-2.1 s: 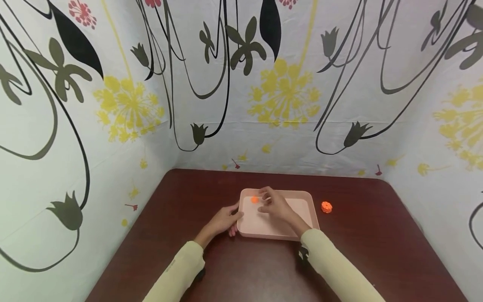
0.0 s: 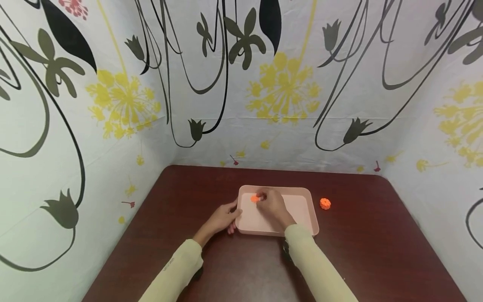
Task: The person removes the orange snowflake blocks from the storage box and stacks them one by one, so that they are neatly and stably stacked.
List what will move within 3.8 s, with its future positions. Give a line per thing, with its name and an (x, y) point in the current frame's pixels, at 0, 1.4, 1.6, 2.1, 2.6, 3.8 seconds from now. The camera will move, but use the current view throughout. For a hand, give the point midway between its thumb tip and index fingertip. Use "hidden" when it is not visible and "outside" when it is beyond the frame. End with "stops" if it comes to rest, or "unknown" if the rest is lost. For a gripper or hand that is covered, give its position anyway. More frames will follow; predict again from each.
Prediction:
orange snowflake block: (254, 198) (248, 201) (251, 202) (252, 202) (265, 194) (326, 199)
right hand: (262, 199) (252, 202) (254, 203) (256, 203) (268, 195) (330, 201)

